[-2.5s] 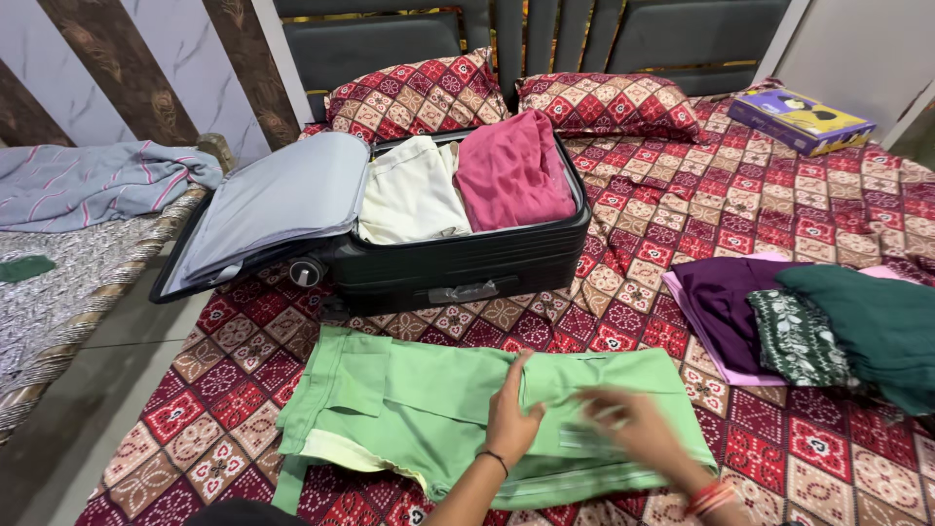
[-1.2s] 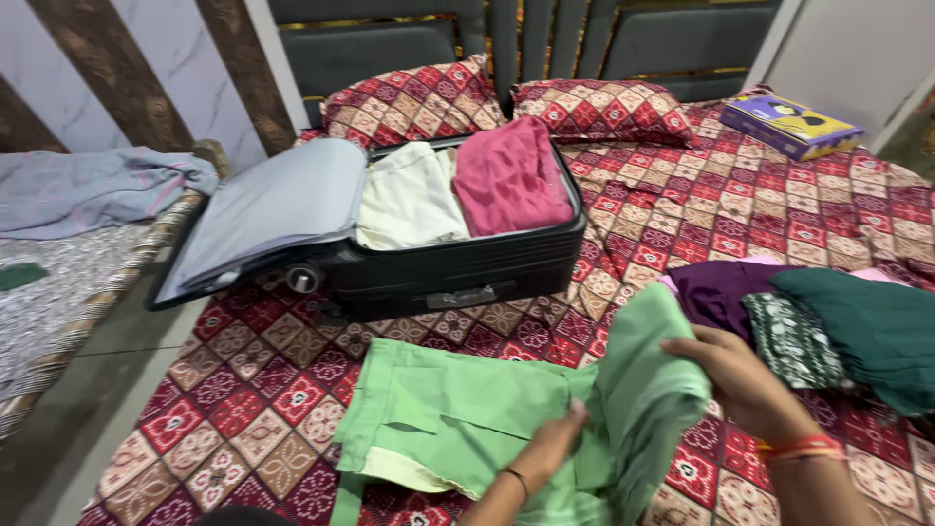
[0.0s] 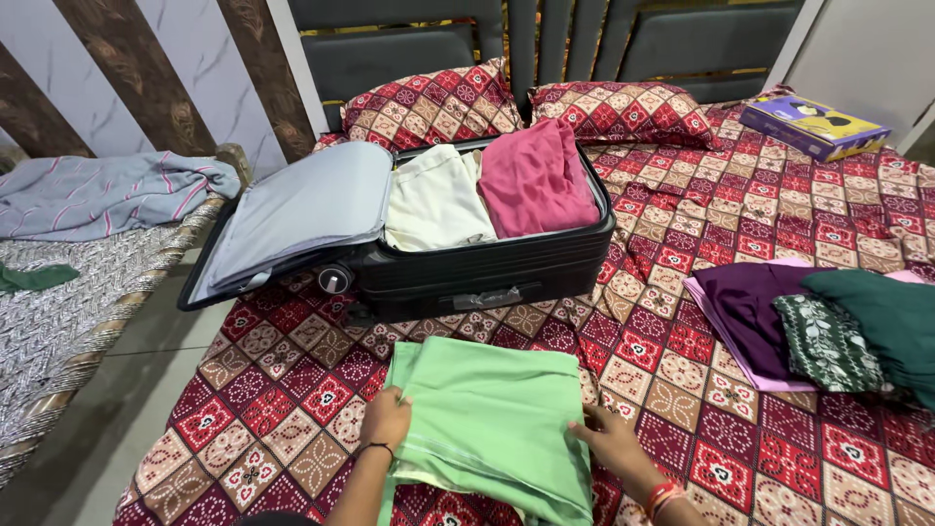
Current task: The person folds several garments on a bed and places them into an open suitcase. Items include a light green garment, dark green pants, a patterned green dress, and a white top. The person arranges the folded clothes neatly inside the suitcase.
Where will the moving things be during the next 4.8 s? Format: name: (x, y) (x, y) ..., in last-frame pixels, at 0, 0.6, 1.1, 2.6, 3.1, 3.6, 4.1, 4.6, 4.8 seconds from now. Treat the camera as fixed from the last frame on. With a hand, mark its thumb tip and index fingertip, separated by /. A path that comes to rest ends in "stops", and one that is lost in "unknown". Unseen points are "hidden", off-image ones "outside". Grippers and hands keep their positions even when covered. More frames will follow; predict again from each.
light green trousers: (491, 424) (484, 429) (491, 424) (482, 152) (470, 180) (462, 167) (445, 181) (453, 201) (453, 196)
dark green pants: (879, 324) (879, 324) (879, 324) hidden hidden hidden hidden (504, 129) hidden
left hand: (410, 398)/(402, 396) (408, 393)/(388, 410) (425, 419)/(424, 402) (420, 184)/(418, 159) (427, 207)/(420, 193) (471, 239)/(433, 217) (461, 226)/(452, 168) (493, 235)/(464, 212) (480, 254)/(458, 208)
right hand: (573, 421)/(579, 410) (559, 414)/(561, 423) (567, 429)/(573, 407) (544, 136)/(527, 126) (534, 191)/(521, 172) (495, 130)/(479, 119) (461, 175)/(473, 132) (457, 200)/(454, 175) (452, 194)/(454, 164)

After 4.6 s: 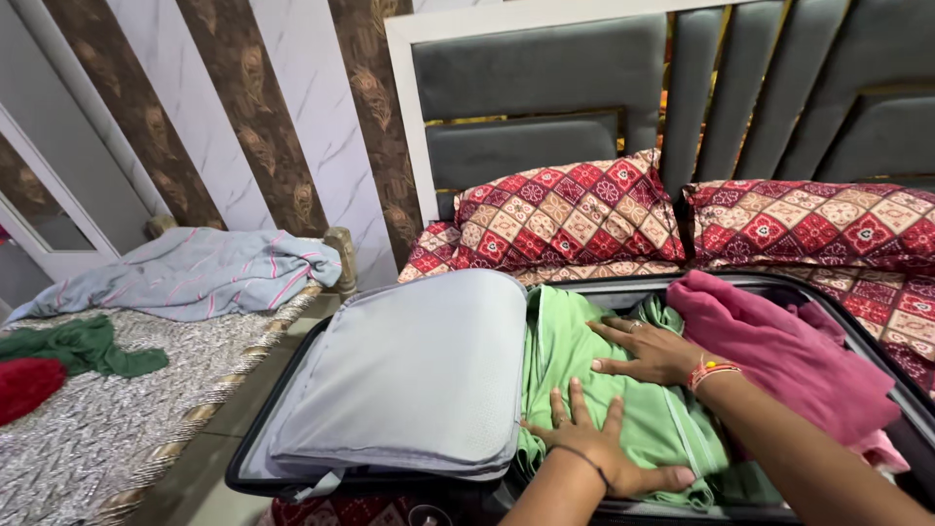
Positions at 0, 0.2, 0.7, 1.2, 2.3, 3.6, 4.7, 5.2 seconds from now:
light green trousers: (606, 394) (604, 380) (618, 406) (611, 401) (608, 424) stops
left hand: (688, 486)/(613, 395) (644, 490)/(599, 381) (637, 360)/(606, 320) (633, 368)/(595, 330) outside/(602, 496) unknown
right hand: (599, 369)/(592, 321) (592, 358)/(594, 307) (688, 379)/(693, 317) (687, 396)/(682, 345) outside unknown

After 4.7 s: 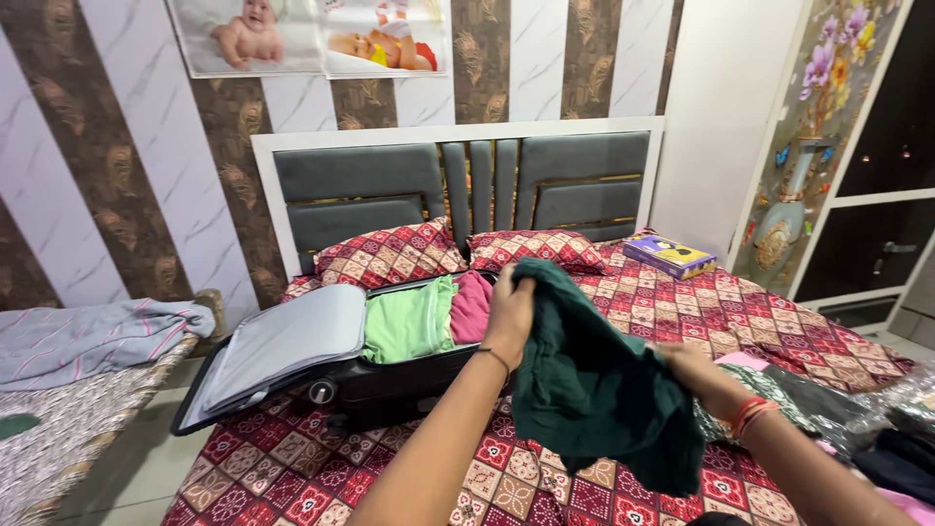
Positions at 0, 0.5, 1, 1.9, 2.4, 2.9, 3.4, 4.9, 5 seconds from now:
dark green pants: (596, 387) (562, 419) (589, 373) (618, 347) (572, 294) (577, 158) (576, 217) (550, 313) (551, 313)
left hand: (533, 275)/(538, 271) (576, 290)/(563, 283) (577, 362)/(573, 324) (518, 303)/(518, 299) (471, 174)/(466, 167) outside (430, 84)/(442, 91) (501, 251)/(498, 273) (520, 250)/(516, 276)
right hand: (649, 347)/(642, 362) (584, 308)/(578, 290) (614, 264)/(600, 254) (713, 212)/(701, 212) (688, 202)/(680, 193) outside (698, 72)/(685, 76) (607, 248)/(591, 263) (591, 249)/(575, 264)

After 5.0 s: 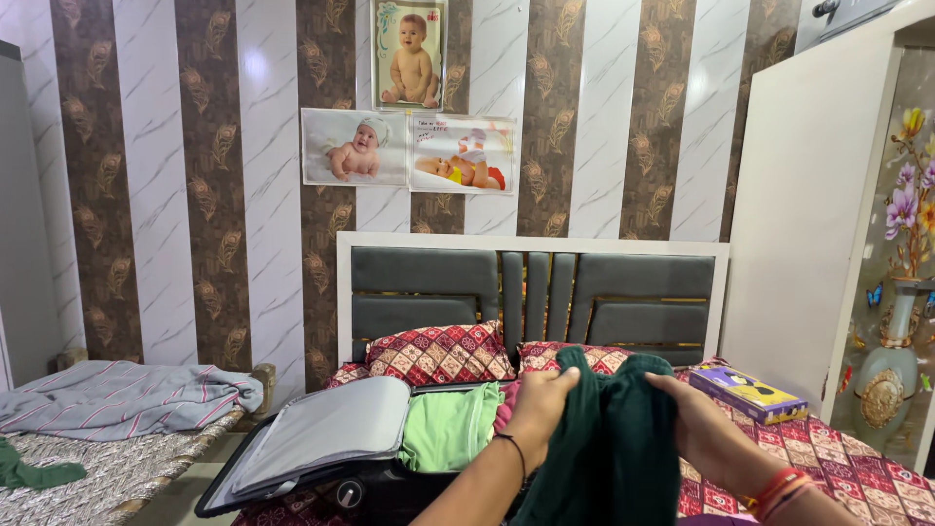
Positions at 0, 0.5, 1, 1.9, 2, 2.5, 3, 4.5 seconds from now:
dark green pants: (606, 443) (607, 476) (598, 473) (585, 467) (587, 449) (613, 340) (658, 270) (695, 455)
left hand: (576, 369)/(570, 396) (622, 384)/(619, 393) (600, 385)/(604, 372) (552, 380)/(531, 352) (550, 387)/(517, 344) (535, 425)/(548, 414) (589, 458)/(586, 437) outside
right hand: (651, 377)/(633, 391) (639, 363)/(626, 370) (631, 392)/(604, 376) (623, 375)/(578, 380) (610, 344)/(573, 342) (634, 211)/(607, 196) (703, 88)/(671, 58) (885, 319)/(834, 287)

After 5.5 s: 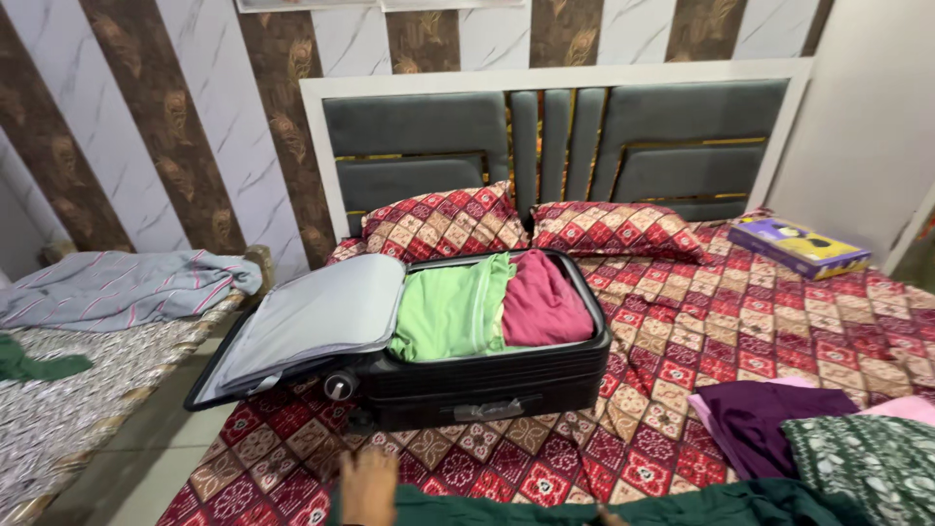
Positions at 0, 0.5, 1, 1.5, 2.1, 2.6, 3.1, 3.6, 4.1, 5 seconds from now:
dark green pants: (643, 511) outside outside outside outside outside outside outside outside outside
left hand: (381, 504)/(386, 460) (400, 513)/(381, 483) (388, 517)/outside (360, 495)/(343, 495) (347, 505)/(336, 493) (503, 470)/(497, 457) outside outside outside (393, 481)/(389, 460)
right hand: outside/(592, 498) outside outside outside outside outside outside/(616, 524) outside/(630, 517) outside outside

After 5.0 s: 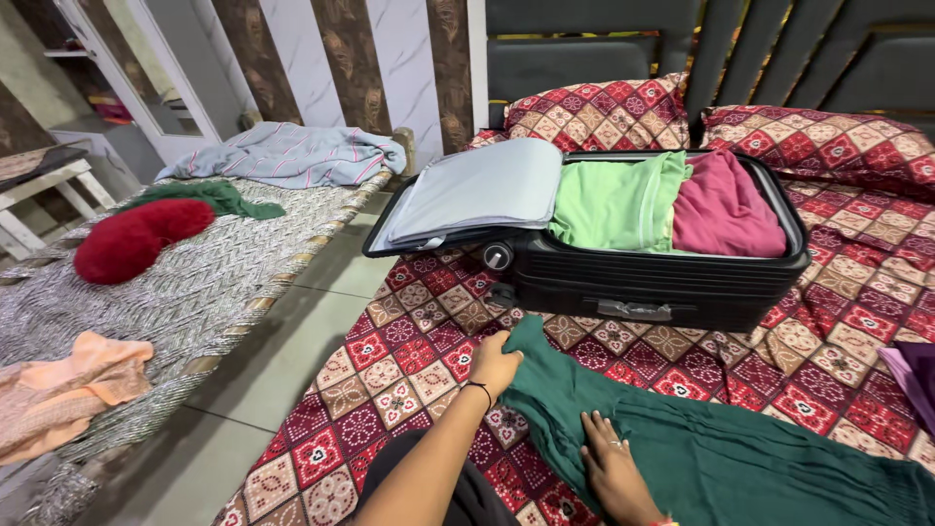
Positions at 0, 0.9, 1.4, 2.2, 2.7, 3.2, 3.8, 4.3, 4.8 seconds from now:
dark green pants: (709, 460) (762, 492) (754, 493) (743, 479) (710, 471) (677, 464) (668, 463) (663, 449) (666, 419)
left hand: (522, 354)/(517, 337) (607, 439)/(597, 431) (635, 461)/(606, 449) (614, 454)/(594, 445) (612, 454)/(590, 446) (615, 431)/(588, 461) (640, 456)/(604, 452) (625, 470)/(592, 439) unknown
right hand: (581, 450)/(585, 415) (760, 485)/(753, 470) (757, 517)/(740, 471) outside (815, 469)/(839, 454) (663, 469)/(692, 439) (710, 480)/(732, 446) (699, 490)/(723, 451) (722, 475)/(730, 434)

